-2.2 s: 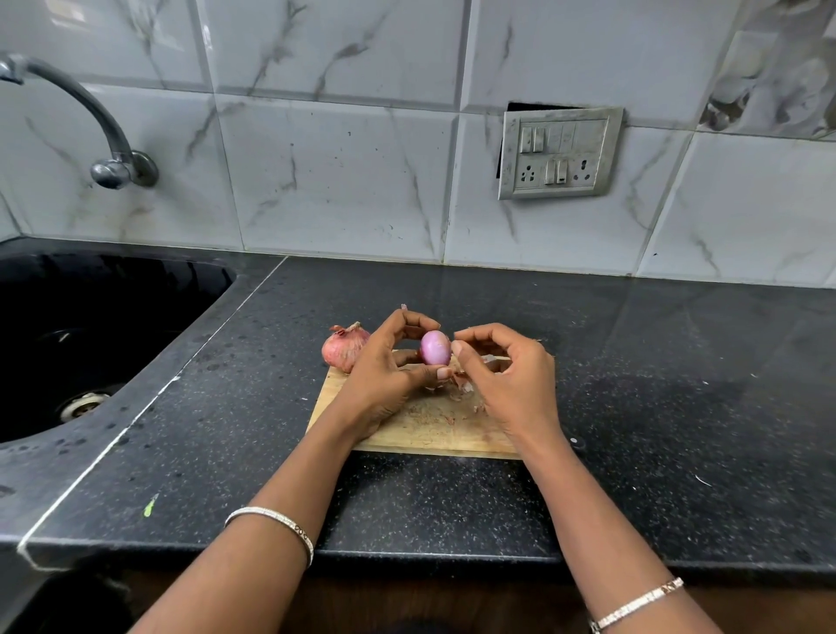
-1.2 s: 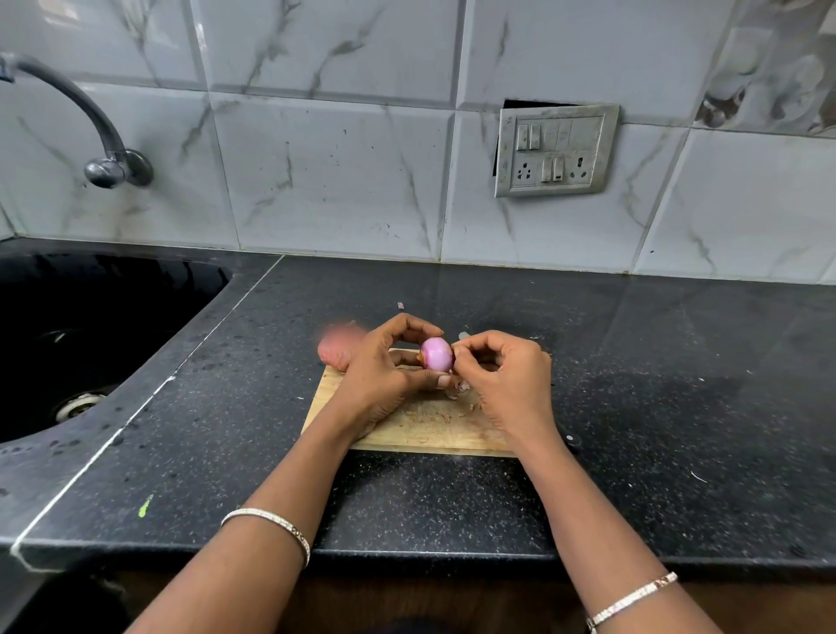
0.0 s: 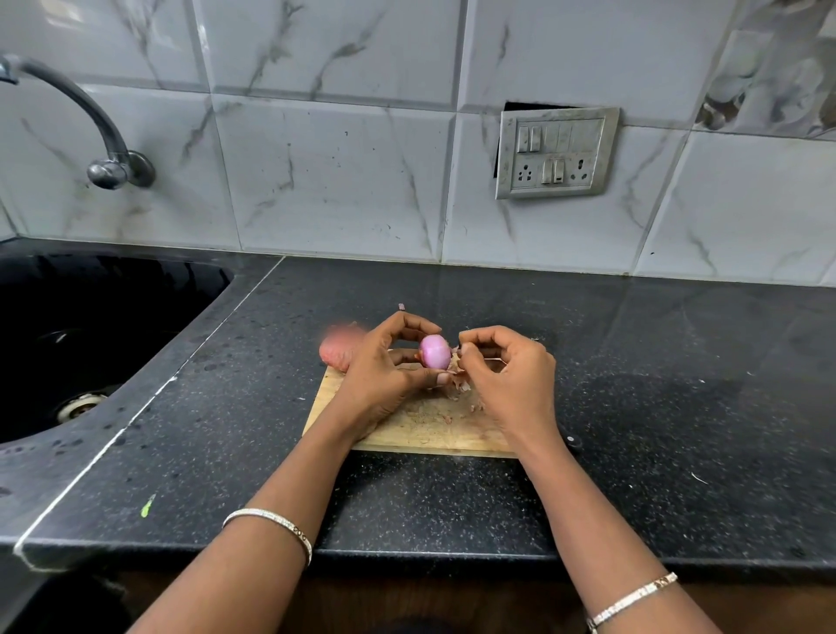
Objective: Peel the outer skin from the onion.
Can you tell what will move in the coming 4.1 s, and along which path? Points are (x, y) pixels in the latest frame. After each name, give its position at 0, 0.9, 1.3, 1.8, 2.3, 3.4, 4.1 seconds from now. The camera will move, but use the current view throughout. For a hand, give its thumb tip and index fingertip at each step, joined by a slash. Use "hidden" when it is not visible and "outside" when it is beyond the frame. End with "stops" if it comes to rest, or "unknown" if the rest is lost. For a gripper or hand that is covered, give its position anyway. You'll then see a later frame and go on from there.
right hand: (467, 346)/(461, 339) (442, 347)/(445, 344) (449, 348)/(447, 352) (455, 349)/(453, 347) (460, 348)/(459, 351) (455, 347)/(450, 340) (454, 346)/(454, 344)

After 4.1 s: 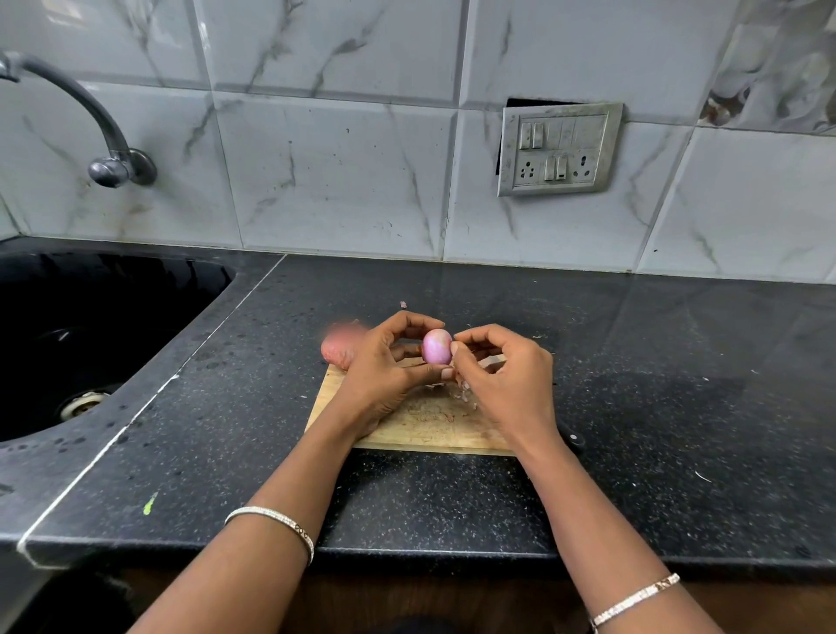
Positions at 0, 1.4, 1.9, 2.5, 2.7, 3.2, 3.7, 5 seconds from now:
right hand: (456, 344)/(456, 342) (453, 347)/(448, 345) (455, 349)/(448, 342) (480, 354)/(474, 338) (454, 345)/(458, 333) (452, 344)/(453, 336) (456, 347)/(451, 347) (482, 341)/(480, 340)

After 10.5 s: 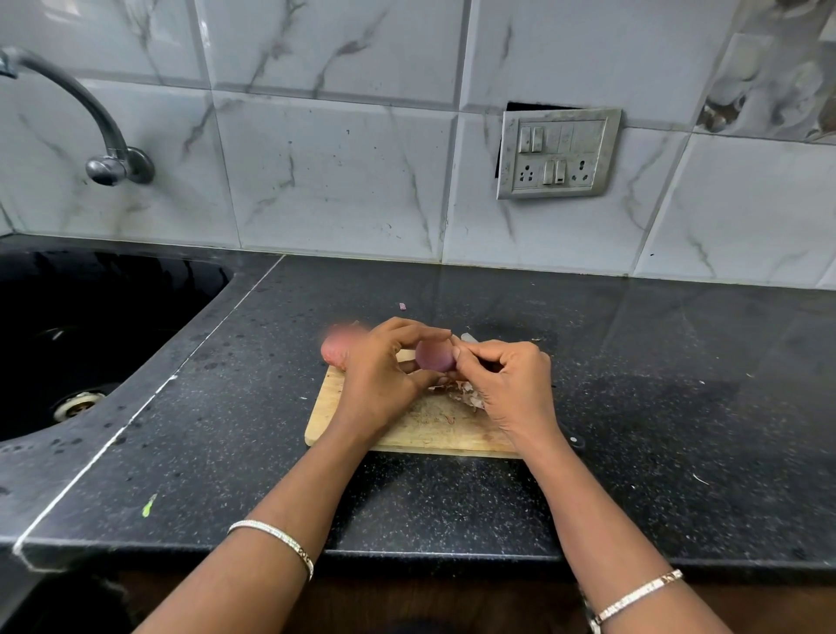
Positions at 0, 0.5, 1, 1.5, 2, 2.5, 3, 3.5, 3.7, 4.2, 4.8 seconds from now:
left hand: (448, 368)/(447, 330) (444, 365)/(445, 321) (446, 369)/(429, 313) (448, 365)/(427, 313) (449, 369)/(444, 328) (441, 362)/(444, 329) (448, 367)/(444, 329) (451, 367)/(435, 327) (451, 370)/(438, 321) (450, 365)/(441, 330) (457, 371)/(438, 328)
right hand: (456, 347)/(452, 343) (448, 349)/(451, 332) (457, 349)/(452, 341) (459, 348)/(454, 345) (457, 349)/(459, 353) (454, 349)/(451, 347) (467, 344)/(466, 346) (482, 337)/(477, 337) (480, 339)/(479, 334) (445, 342)/(450, 341) (470, 347)/(462, 340)

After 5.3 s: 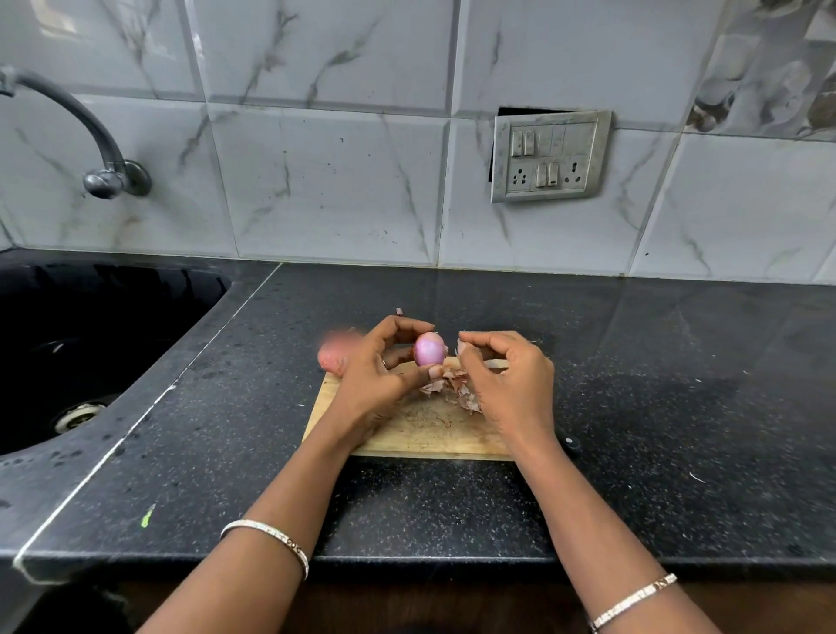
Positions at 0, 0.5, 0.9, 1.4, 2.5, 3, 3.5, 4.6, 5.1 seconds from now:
left hand: (444, 371)/(429, 333) (449, 380)/(436, 336) (448, 375)/(437, 331) (442, 373)/(442, 342) (442, 375)/(439, 338) (442, 370)/(438, 335) (448, 369)/(435, 332) (435, 356)/(431, 326) (436, 358)/(430, 329)
right hand: (466, 344)/(460, 337) (444, 351)/(446, 340) (452, 349)/(448, 342) (444, 357)/(442, 345) (449, 351)/(448, 356) (439, 353)/(446, 352) (464, 342)/(466, 347) (447, 345)/(454, 351) (461, 341)/(462, 343)

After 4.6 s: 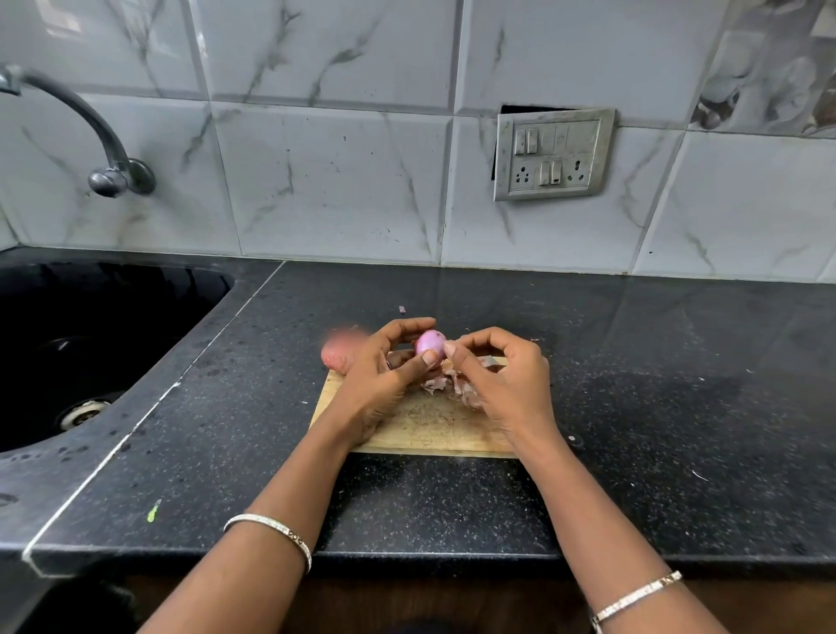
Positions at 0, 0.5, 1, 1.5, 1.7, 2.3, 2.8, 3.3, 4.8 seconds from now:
left hand: (438, 353)/(434, 324) (439, 356)/(433, 327) (448, 372)/(438, 334) (448, 371)/(433, 330) (449, 370)/(436, 329) (446, 372)/(437, 328) (447, 368)/(435, 327) (448, 369)/(438, 335) (444, 363)/(438, 330)
right hand: (450, 343)/(457, 349) (464, 339)/(465, 341) (448, 345)/(448, 345) (453, 347)/(450, 344) (455, 349)/(451, 347) (453, 347)/(453, 340) (459, 344)/(454, 343) (448, 350)/(453, 338) (476, 347)/(476, 349)

